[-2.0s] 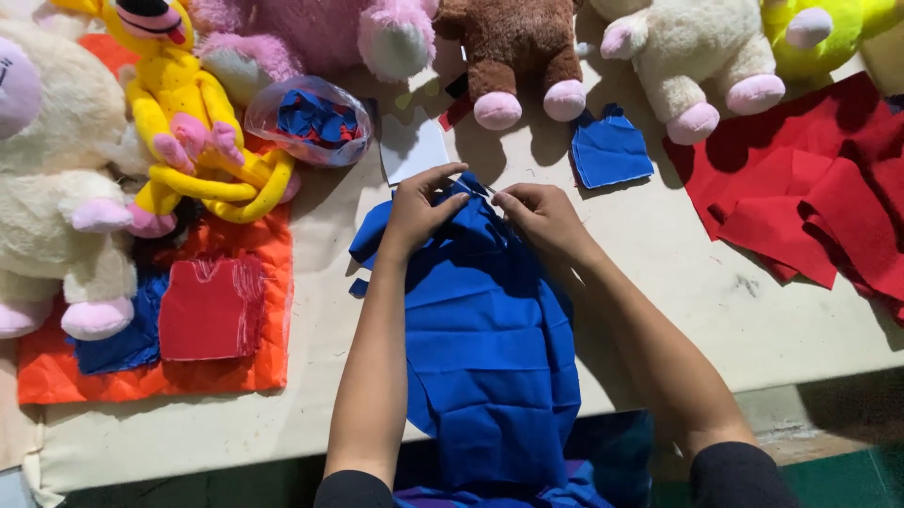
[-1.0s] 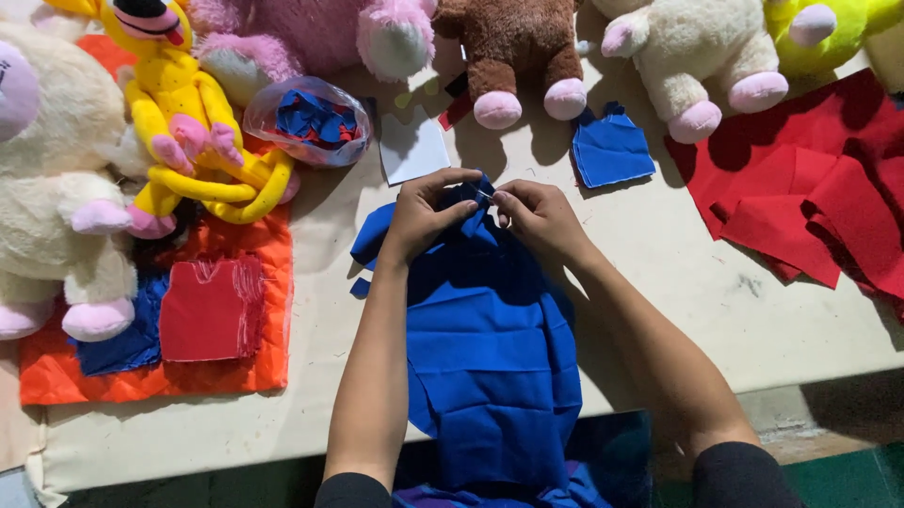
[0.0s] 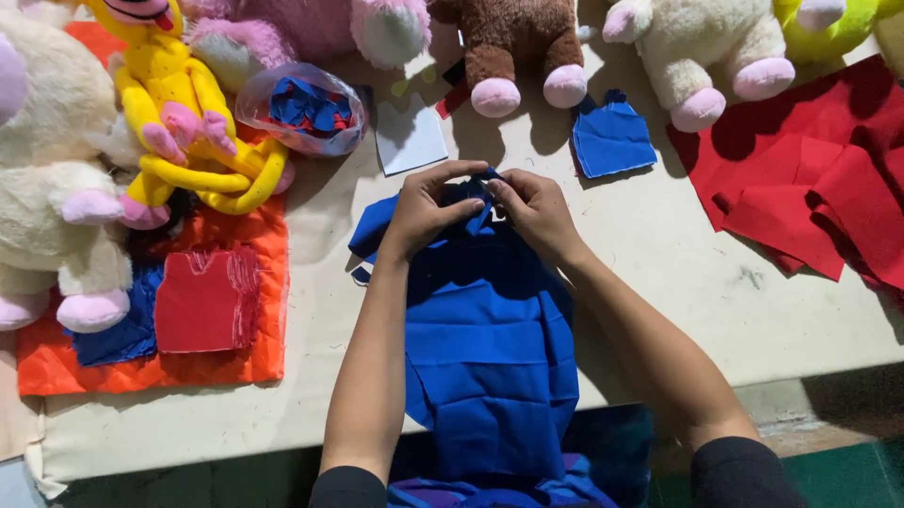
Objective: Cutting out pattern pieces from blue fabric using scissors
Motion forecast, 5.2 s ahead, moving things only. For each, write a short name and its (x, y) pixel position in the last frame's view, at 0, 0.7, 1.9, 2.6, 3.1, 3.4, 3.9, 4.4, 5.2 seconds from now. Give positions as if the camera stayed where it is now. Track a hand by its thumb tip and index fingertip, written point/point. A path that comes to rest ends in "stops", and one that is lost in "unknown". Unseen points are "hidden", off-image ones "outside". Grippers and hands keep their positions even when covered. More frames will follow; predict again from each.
small black scissors: (494, 183) (491, 184) (488, 188) (509, 186) (512, 175) (504, 188) (524, 178) (533, 177) (527, 188)
small blue fabric scrap: (484, 174) (483, 155) (318, 101) hidden hidden hidden hidden hidden hidden
left hand: (488, 207)/(487, 162) (484, 203)/(473, 147) (322, 102)/(310, 78) (493, 185)/(490, 171) (467, 192)/(475, 174) (458, 173)/(462, 150) (449, 168)/(442, 137) (447, 165)/(440, 134) (455, 160)/(449, 136)
right hand: (491, 179)/(483, 190) (500, 171)/(486, 186) (497, 184)/(484, 193) (499, 204)/(490, 193) (499, 187)/(494, 181) (474, 212)/(478, 188) (503, 199)/(503, 184) (522, 202)/(514, 184) (514, 214)/(510, 201)

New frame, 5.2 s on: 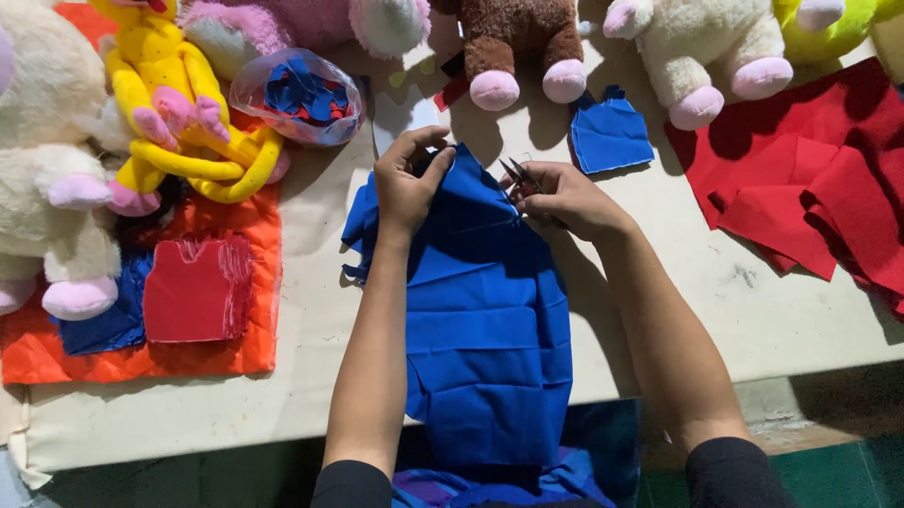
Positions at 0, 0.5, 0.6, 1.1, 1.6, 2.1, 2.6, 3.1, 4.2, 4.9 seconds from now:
large blue fabric: (483, 305) (485, 305) (493, 308) (472, 253) (354, 177) (349, 210) (351, 209) (345, 213) (386, 182) (333, 195)
small black scissors: (524, 179) (513, 168) (535, 155) (585, 140) (556, 154) (539, 163) (539, 168) (550, 160) (625, 134) (533, 143)
left hand: (452, 150)/(447, 125) (500, 165)/(499, 143) (542, 195)/(538, 181) (448, 340)/(474, 274) (362, 258)/(359, 222) (463, 157)/(477, 156) (479, 173)/(481, 176) (454, 173)/(457, 185) (500, 175)/(452, 122) (420, 83)/(390, 60)
right hand: (511, 206)/(507, 192) (491, 187)/(490, 177) (509, 170)/(506, 164) (555, 140)/(562, 140) (523, 163)/(547, 174) (508, 176)/(517, 172) (501, 165)/(505, 164) (528, 144)/(516, 155) (584, 120)/(594, 123) (497, 121)/(513, 144)

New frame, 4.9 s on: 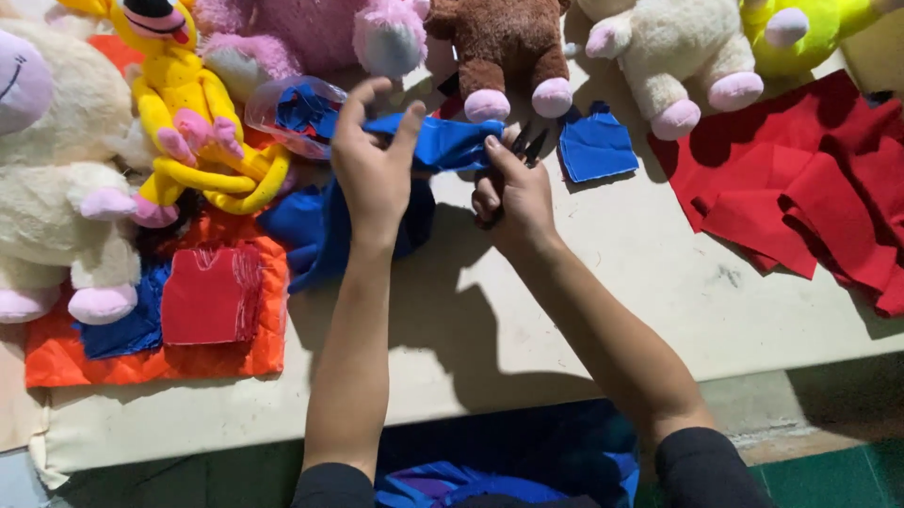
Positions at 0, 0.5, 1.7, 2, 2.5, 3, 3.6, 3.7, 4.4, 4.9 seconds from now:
large blue fabric: (339, 205) (355, 183) (354, 168) (362, 169) (386, 179) (376, 157) (400, 136) (389, 133) (377, 118) (373, 147)
small black scissors: (521, 155) (533, 146) (482, 152) (492, 145) (514, 150) (552, 143) (648, 97) (655, 101) (521, 164) (503, 174)
left hand: (417, 104)/(390, 85) (462, 118)/(405, 52) (452, 109)/(433, 57) (467, 118)/(449, 56) (498, 132)/(452, 80) (479, 141)/(432, 62) (496, 148)/(442, 76) (487, 150)/(415, 60) (455, 119)/(354, 45) (487, 128)/(380, 58)
right hand: (488, 136)/(503, 157) (501, 130)/(497, 123) (496, 158)/(465, 146) (507, 156)/(483, 145) (526, 140)/(510, 119) (577, 96)/(516, 73) (631, 73)/(587, 38) (629, 76)/(592, 38) (543, 132)/(505, 135) (505, 155)/(493, 149)

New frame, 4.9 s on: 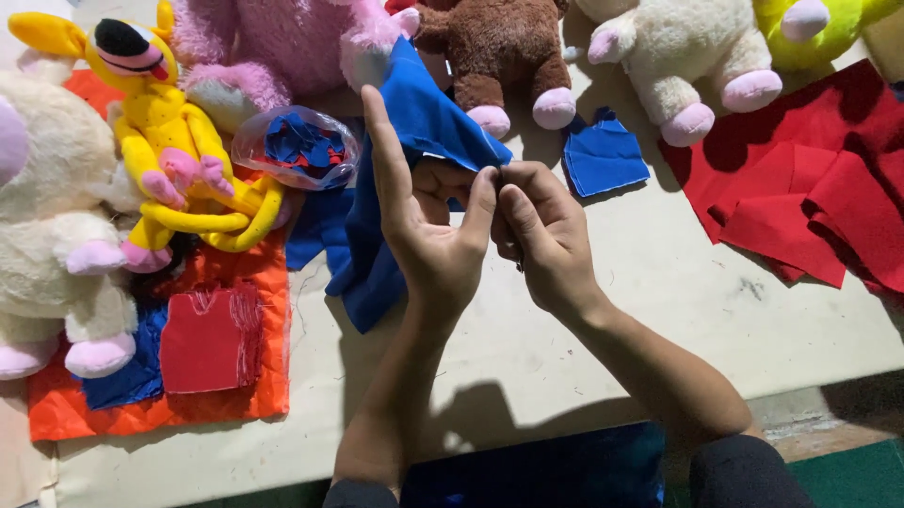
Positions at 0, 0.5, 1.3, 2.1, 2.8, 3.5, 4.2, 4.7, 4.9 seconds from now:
large blue fabric: (364, 198) (380, 206) (354, 206) (355, 209) (357, 212) (351, 212) (412, 247) (434, 209) (428, 221)
small black scissors: (507, 212) (520, 214) (506, 193) (504, 193) (509, 196) (522, 210) (539, 169) (589, 130) (548, 144)
left hand: (487, 167)/(366, 102) (504, 177)/(380, 136) (487, 170)/(370, 84) (487, 173)/(372, 81) (491, 173)/(377, 82) (480, 171)/(356, 83) (425, 218)/(415, 183) (345, 195)/(307, 179) (387, 239)/(342, 240)
right hand: (509, 193)/(494, 183) (521, 188)/(514, 184) (513, 187)/(497, 189) (508, 186)/(492, 191) (513, 184)/(502, 197) (516, 176)/(494, 192) (478, 179)/(482, 173) (528, 117)/(548, 125) (510, 153)/(523, 150)

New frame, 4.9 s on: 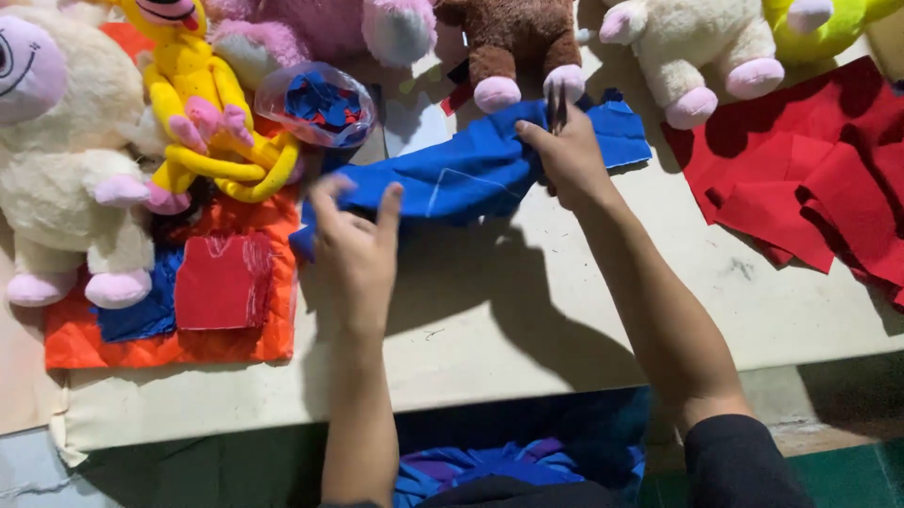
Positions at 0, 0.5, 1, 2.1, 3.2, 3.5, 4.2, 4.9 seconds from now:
large blue fabric: (438, 181) (440, 182) (416, 138) (423, 187) (446, 113) (454, 203) (429, 182) (421, 213)
small black scissors: (557, 116) (577, 170) (601, 115) (564, 135) (562, 160) (561, 167) (568, 182) (570, 166)
left hand: (399, 189)/(356, 190) (469, 189)/(488, 169) (426, 145)/(460, 126) (487, 180)/(502, 153) (293, 153)/(305, 93) (424, 276)/(413, 205) (403, 174)/(426, 188) (479, 214)/(441, 177)
right hand: (519, 123)/(532, 121) (556, 102)/(559, 120) (559, 99)/(571, 101) (539, 123)/(559, 125) (633, 39)/(653, 82) (525, 176)/(538, 173) (547, 134)/(575, 143) (542, 151)/(548, 150)

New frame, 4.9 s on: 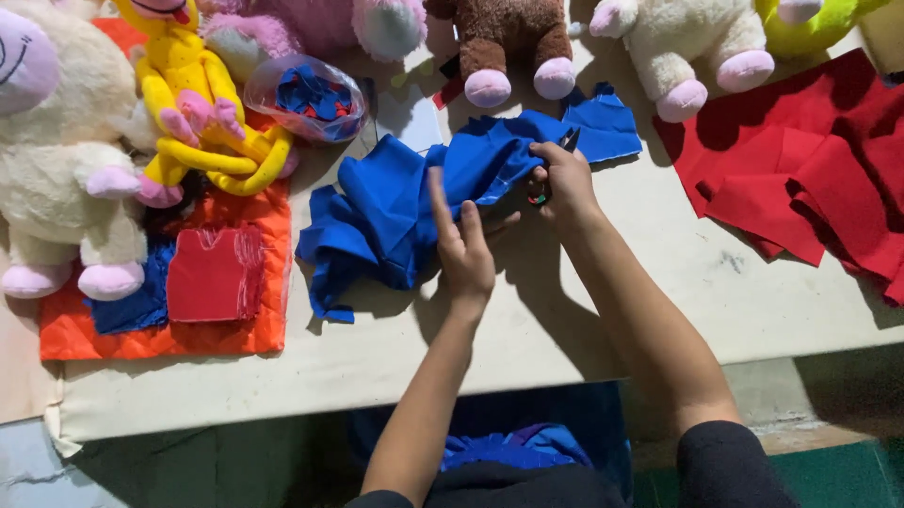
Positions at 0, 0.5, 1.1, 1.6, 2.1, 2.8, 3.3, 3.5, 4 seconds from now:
large blue fabric: (410, 205) (391, 183) (413, 184) (414, 181) (400, 175) (404, 176) (404, 178) stops
small black scissors: (559, 158) (541, 152) (544, 148) (553, 161) (494, 195) (500, 196) (502, 195) (502, 195) (497, 186)
left hand: (465, 205)/(428, 169) (455, 165)/(458, 126) (502, 199)/(500, 138) (487, 181)/(471, 131) (472, 171)/(440, 119) (485, 179)/(454, 116) (486, 180)/(451, 117) (485, 181)/(451, 117) (483, 182)/(466, 141)
right hand: (531, 143)/(537, 143) (529, 168)/(520, 170) (503, 156)/(517, 152) (536, 147)/(529, 162) (500, 186)/(484, 215) (503, 185)/(493, 188) (502, 186)/(502, 184) (500, 184)/(502, 182) (499, 185)/(494, 182)

